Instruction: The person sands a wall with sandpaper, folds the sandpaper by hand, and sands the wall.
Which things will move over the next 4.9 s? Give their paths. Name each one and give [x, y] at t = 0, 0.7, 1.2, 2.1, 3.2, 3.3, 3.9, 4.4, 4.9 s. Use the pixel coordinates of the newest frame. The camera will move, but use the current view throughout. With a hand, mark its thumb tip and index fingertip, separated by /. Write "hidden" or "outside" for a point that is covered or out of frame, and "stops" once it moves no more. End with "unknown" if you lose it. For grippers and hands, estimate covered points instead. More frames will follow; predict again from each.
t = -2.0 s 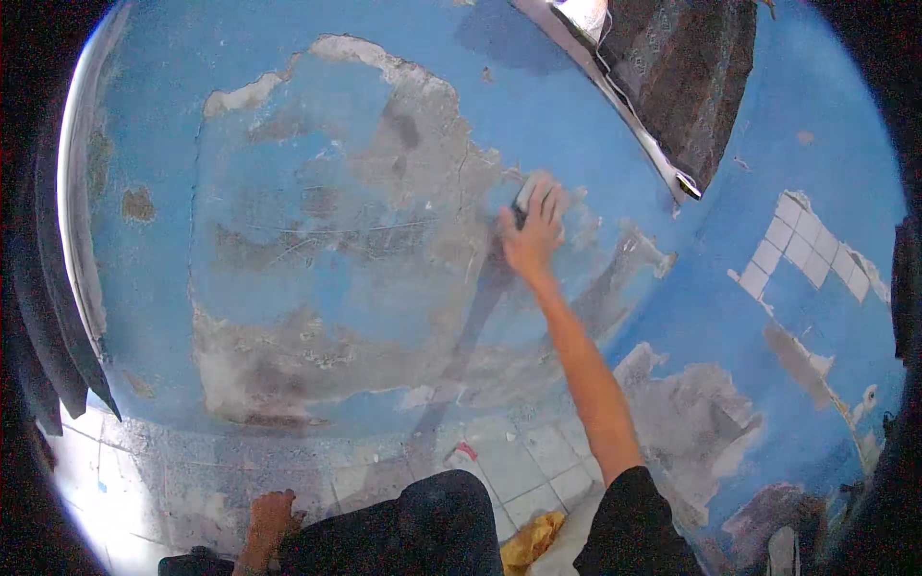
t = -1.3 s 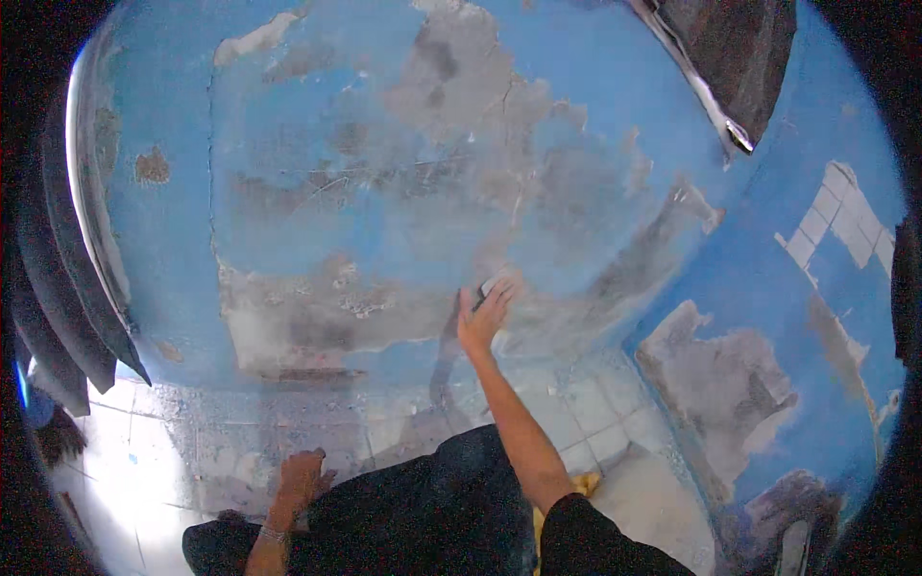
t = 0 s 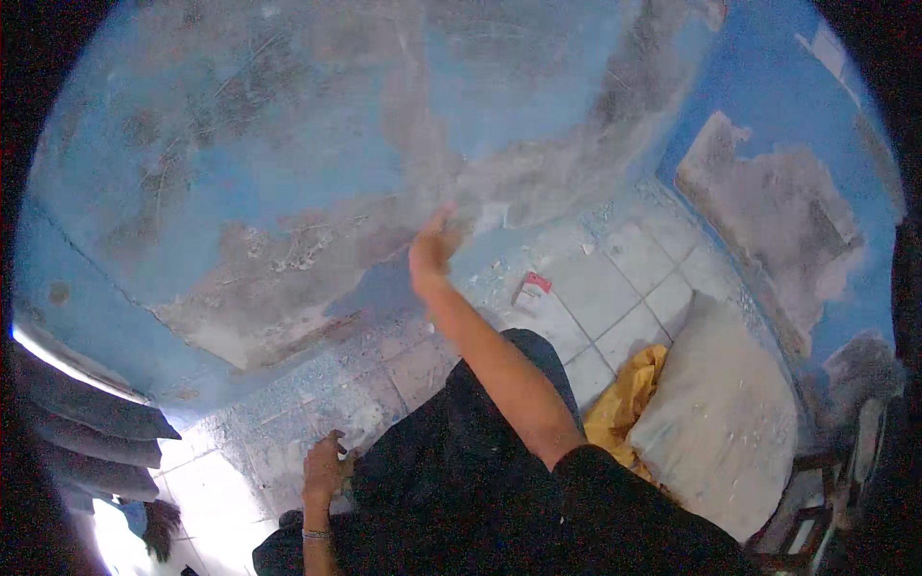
grey sandpaper: [452, 226] [495, 220] [495, 219] [493, 218] [478, 224] [490, 220] [473, 223] [489, 211] [496, 221]
right hand: [439, 205]/[465, 223] [485, 192]/[500, 205] unknown

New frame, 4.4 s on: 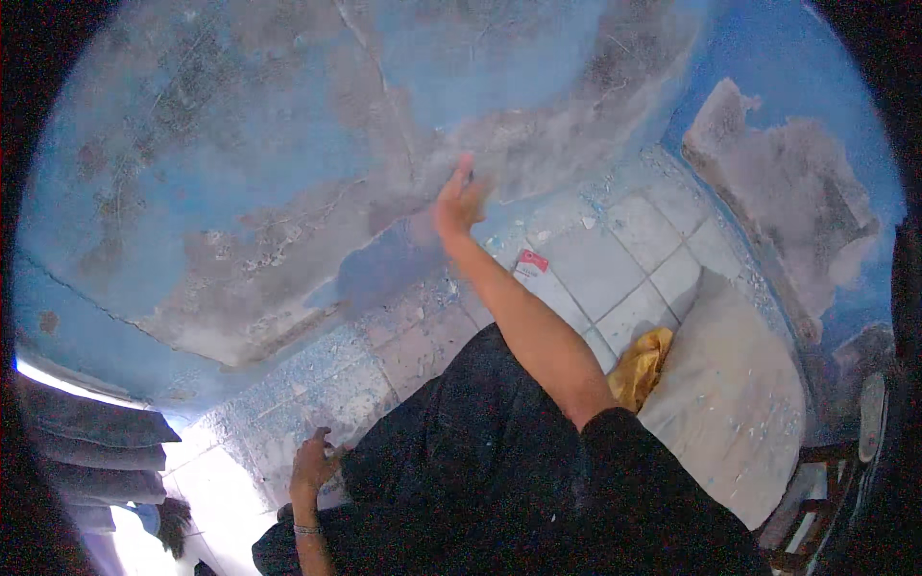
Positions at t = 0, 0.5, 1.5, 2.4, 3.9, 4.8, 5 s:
left hand: [348, 449]/[328, 431] [351, 449]/[327, 431] [352, 447]/[329, 428] [347, 449]/[326, 431] [498, 477]/[402, 469] [521, 441]/[453, 411] [405, 424]/[355, 390]

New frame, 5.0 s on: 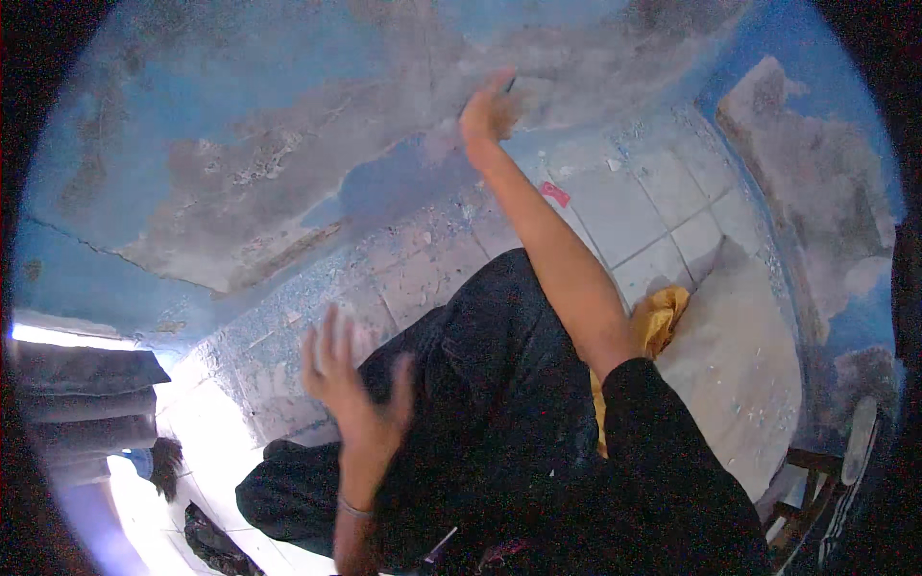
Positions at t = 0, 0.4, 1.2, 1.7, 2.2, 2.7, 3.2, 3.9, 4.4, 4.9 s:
grey sandpaper: [509, 99] [502, 101] [469, 107] [452, 111] [380, 168] [404, 153] [398, 154] [412, 150] [410, 149] [395, 163]
left hand: [403, 360]/[350, 318] [336, 326]/[310, 315] [351, 329]/[316, 312] [362, 326]/[324, 307] [362, 329]/[328, 310] [359, 334]/[328, 316] [361, 330]/[330, 312] [364, 332]/[334, 314] [359, 331]/[333, 316] [362, 323]/[331, 306]
right hand: [508, 64]/[526, 82] [475, 70]/[503, 83] [456, 77]/[488, 104] [441, 80]/[462, 106] [351, 156]/[397, 150] [365, 144]/[401, 145] [333, 157]/[387, 150] [389, 127]/[427, 138] [374, 132]/[425, 136] [361, 149]/[413, 145]

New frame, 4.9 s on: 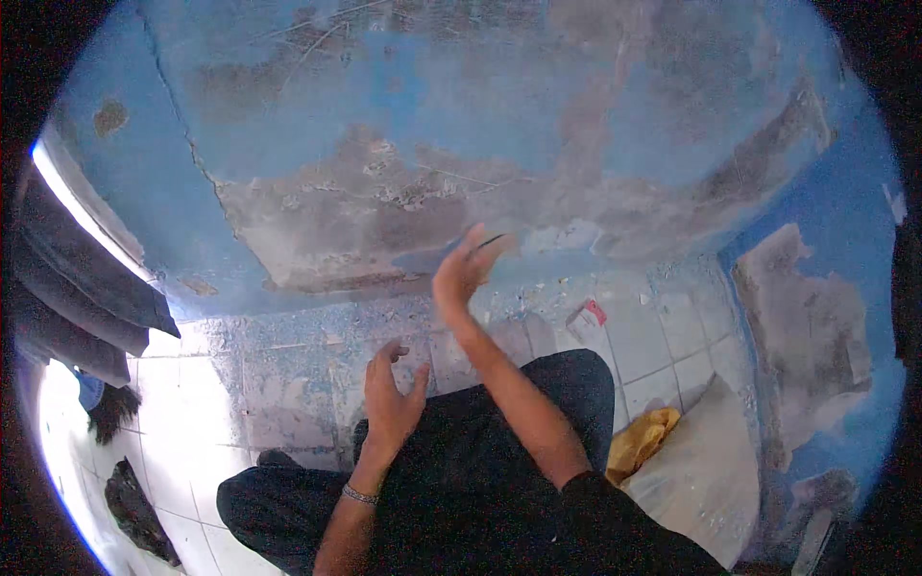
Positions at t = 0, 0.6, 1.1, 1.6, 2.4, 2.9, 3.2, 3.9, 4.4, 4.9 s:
grey sandpaper: [496, 245] [484, 253] [487, 247] [476, 244] [300, 313] [228, 260] [232, 274] [234, 272] [220, 281] [208, 265]
left hand: [421, 370]/[397, 345] [412, 367]/[388, 346] [415, 372]/[395, 353] [416, 374]/[396, 354] [307, 313]/[320, 312] [230, 273]/[225, 280] [220, 274]/[220, 298] [212, 263]/[223, 272] [222, 273]/[204, 280] [225, 265]/[201, 259]
right hand: [480, 222]/[509, 235] [465, 227]/[494, 233] [473, 227]/[477, 242] [484, 223]/[484, 238] [327, 347]/[323, 327] [396, 290]/[398, 293] [387, 285]/[394, 293] [359, 300]/[368, 303] stops

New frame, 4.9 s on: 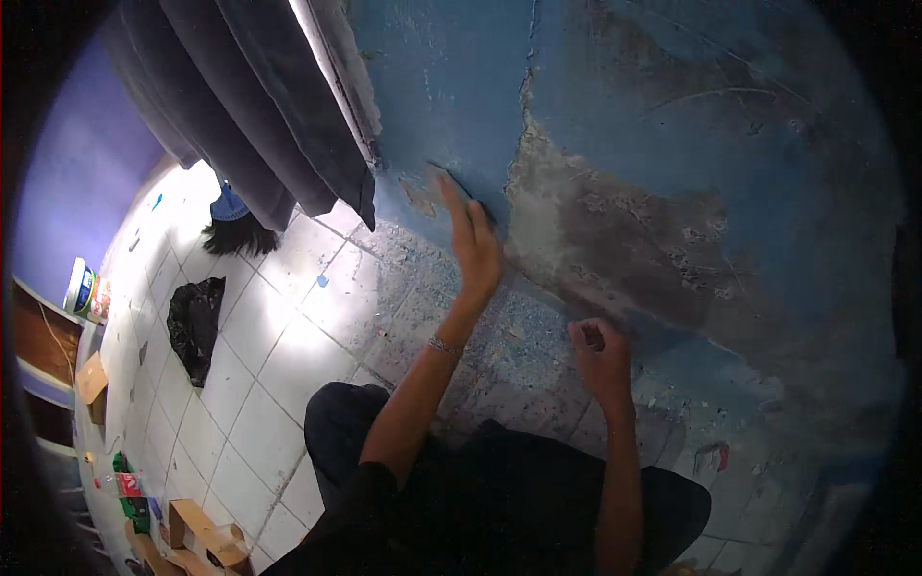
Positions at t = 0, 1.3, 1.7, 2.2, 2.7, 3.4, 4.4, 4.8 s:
grey sandpaper: [455, 192] [475, 205] [473, 208] [480, 207] [451, 188] [472, 210] [444, 179] [473, 209]
left hand: [475, 204]/[449, 180] [522, 221]/[474, 187] [529, 229]/[483, 192] [542, 237]/[495, 200] [516, 209]/[459, 180] [535, 231]/[481, 194] [516, 206]/[458, 172] [539, 236]/[487, 197]
right hand: [574, 329]/[579, 332] [568, 338]/[576, 338] [560, 342]/[571, 338] stops

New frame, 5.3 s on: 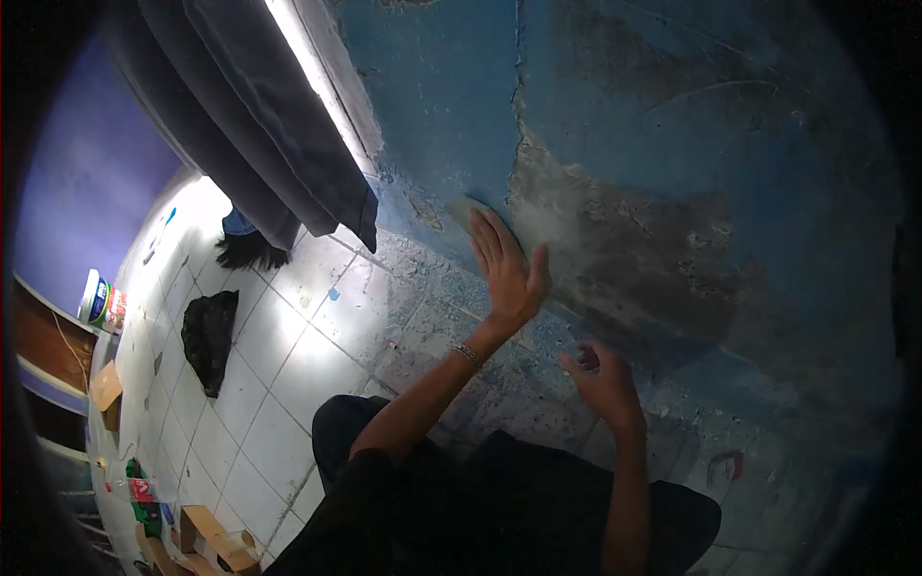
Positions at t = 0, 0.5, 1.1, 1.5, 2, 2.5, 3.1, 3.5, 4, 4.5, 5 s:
grey sandpaper: [477, 220] [476, 217] [445, 189] [438, 173] [437, 189] [444, 182] [455, 198] [444, 180] [442, 178] [448, 191] [447, 177]
left hand: [537, 237]/[481, 203] [535, 228]/[471, 200] [516, 212]/[454, 181] [494, 207]/[443, 155] [485, 209]/[436, 161] [494, 218]/[455, 161] [503, 234]/[463, 175] [497, 213]/[459, 160] [477, 213]/[458, 168] [499, 239]/[461, 187] [504, 244]/[462, 185]

